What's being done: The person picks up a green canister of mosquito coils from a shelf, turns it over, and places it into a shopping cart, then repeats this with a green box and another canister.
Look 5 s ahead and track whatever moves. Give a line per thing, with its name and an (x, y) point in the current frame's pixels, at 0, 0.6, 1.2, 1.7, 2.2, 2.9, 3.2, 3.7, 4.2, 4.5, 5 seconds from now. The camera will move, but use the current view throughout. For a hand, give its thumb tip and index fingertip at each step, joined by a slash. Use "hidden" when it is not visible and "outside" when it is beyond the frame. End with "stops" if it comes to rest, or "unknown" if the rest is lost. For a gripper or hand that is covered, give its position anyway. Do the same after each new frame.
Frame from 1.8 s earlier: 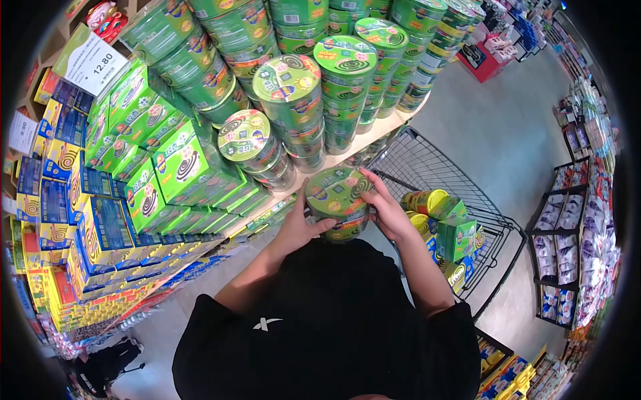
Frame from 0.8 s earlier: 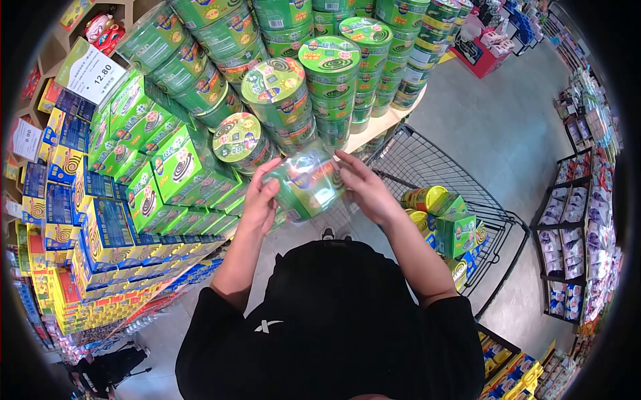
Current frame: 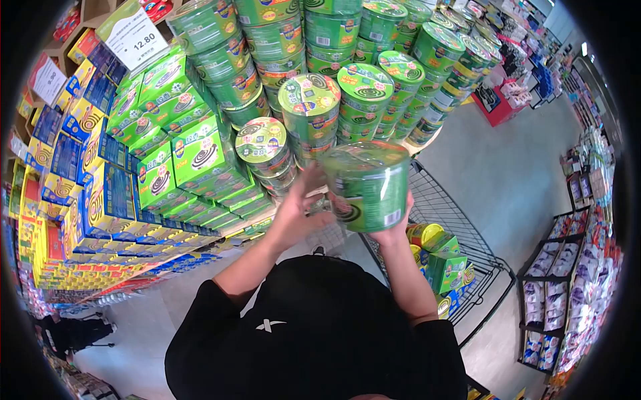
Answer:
green mosquito coil canister: (367, 186) (392, 186) (386, 187) (367, 202) (347, 219) (266, 134) (261, 133) (264, 127) stops
left hand: (333, 221)/(312, 160) (362, 215)/(336, 150) (382, 227)/(341, 159) (344, 237)/(356, 158) (333, 246)/(355, 173) (259, 166)/(263, 90) (260, 155)/(258, 87) (263, 146)/(266, 89) (260, 150)/(266, 91) (277, 139)/(257, 90) (259, 151)/(267, 93)
right hand: (407, 186)/(370, 168) (405, 180)/(372, 170) (400, 180)/(371, 166) (376, 189)/(353, 179) (344, 203)/(316, 199) (363, 206)/(334, 211) (362, 209)/(335, 213) (363, 217)/(340, 216) stops

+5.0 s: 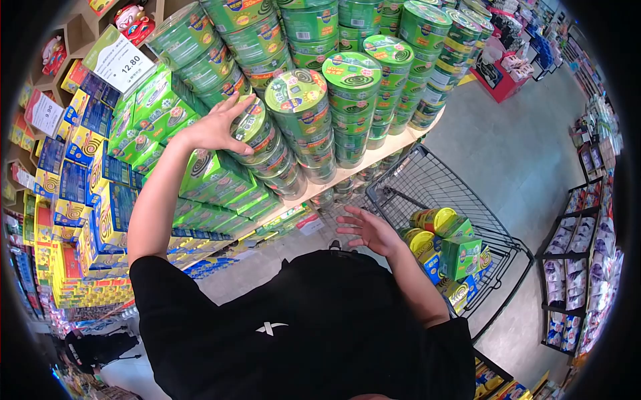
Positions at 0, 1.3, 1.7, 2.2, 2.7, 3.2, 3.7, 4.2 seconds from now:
left hand: (250, 154)/(253, 95) (269, 135)/(242, 96) (263, 142)/(244, 95) (258, 145)/(246, 96) (254, 148)/(249, 95) (261, 148)/(252, 94) (259, 159)/(256, 99) (250, 155)/(247, 103)
right hand: (364, 210)/(345, 209) (361, 214)/(347, 214) (361, 215)/(348, 214) (360, 213)/(346, 214) (362, 213)/(348, 213) (363, 212)/(350, 213) (367, 213)/(353, 213) (366, 216)/(357, 215)

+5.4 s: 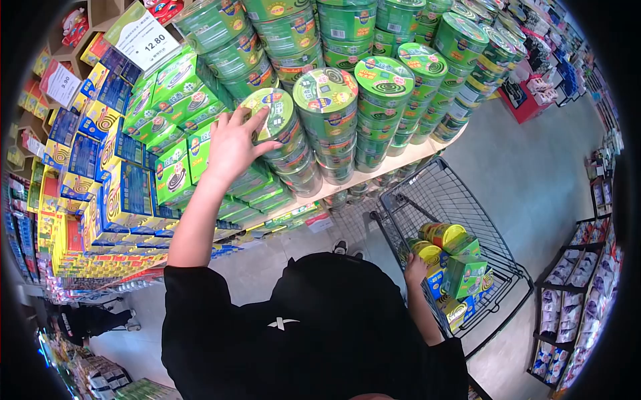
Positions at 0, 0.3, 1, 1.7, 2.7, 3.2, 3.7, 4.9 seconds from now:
green mosquito coil canister: (273, 120) (272, 121) (279, 126) (323, 213) (312, 166) (273, 123) stops
left hand: (276, 146)/(267, 110) (273, 131)/(256, 89) (285, 139)/(269, 88) (304, 262)/(347, 197) (308, 160)/(290, 126) (267, 151)/(268, 81) (271, 146)/(283, 85) (275, 148)/(282, 88)
right hand: (410, 255)/(413, 258) (410, 255)/(413, 257) (405, 240)/(414, 235) (370, 173)/(321, 175) (313, 204)/(355, 153) (336, 209)/(359, 171) (359, 218)/(380, 188) (373, 216)/(386, 196)

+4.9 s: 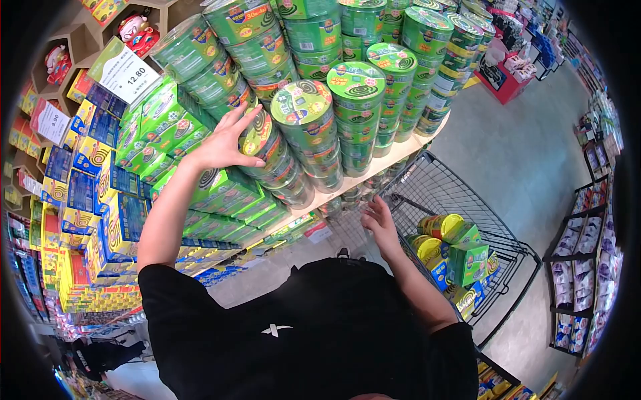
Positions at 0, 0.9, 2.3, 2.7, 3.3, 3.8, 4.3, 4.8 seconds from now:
black wire shopping cart: (457, 238) (451, 237) (459, 248) (449, 260) (402, 300) (369, 343) (337, 365) (299, 369)
left hand: (260, 164)/(259, 106) (202, 191)/(211, 186) (329, 257)/(331, 252) (294, 274)/(299, 271) (237, 314)/(242, 312) (249, 345)/(254, 341) (234, 367)/(240, 364) (192, 350)/(197, 347)
right hand: (365, 217)/(376, 196) (410, 259)/(423, 250) (429, 285)/(440, 278) (420, 285)/(430, 287) (374, 326)/(382, 330) (337, 357)/(345, 360) (304, 373)/(311, 377) (277, 379)/(283, 384)

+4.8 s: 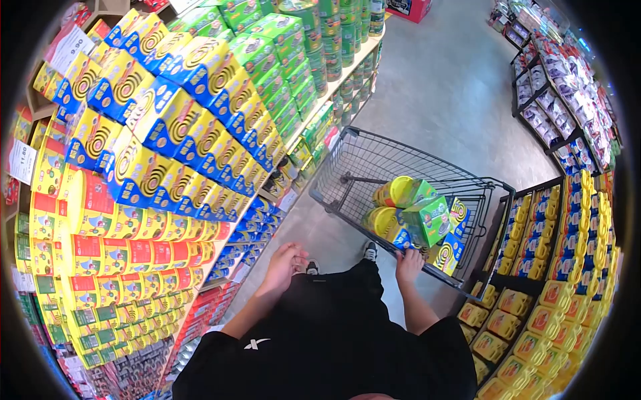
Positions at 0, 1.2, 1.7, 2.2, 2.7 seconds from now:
black wire shopping cart: (413, 208) (391, 232) (388, 236) stops
green mosquito coil box: (428, 220) (428, 220) (409, 241) (409, 234) (401, 238)
left hand: (297, 247)/(300, 245) (270, 259)/(275, 255) (267, 265)/(273, 261) (265, 273)/(270, 269) (276, 275)/(282, 270)
right hand: (398, 253)/(408, 252) (372, 277)/(381, 276) (384, 248)/(417, 230) (391, 254)/(424, 227) (389, 271)/(413, 238)

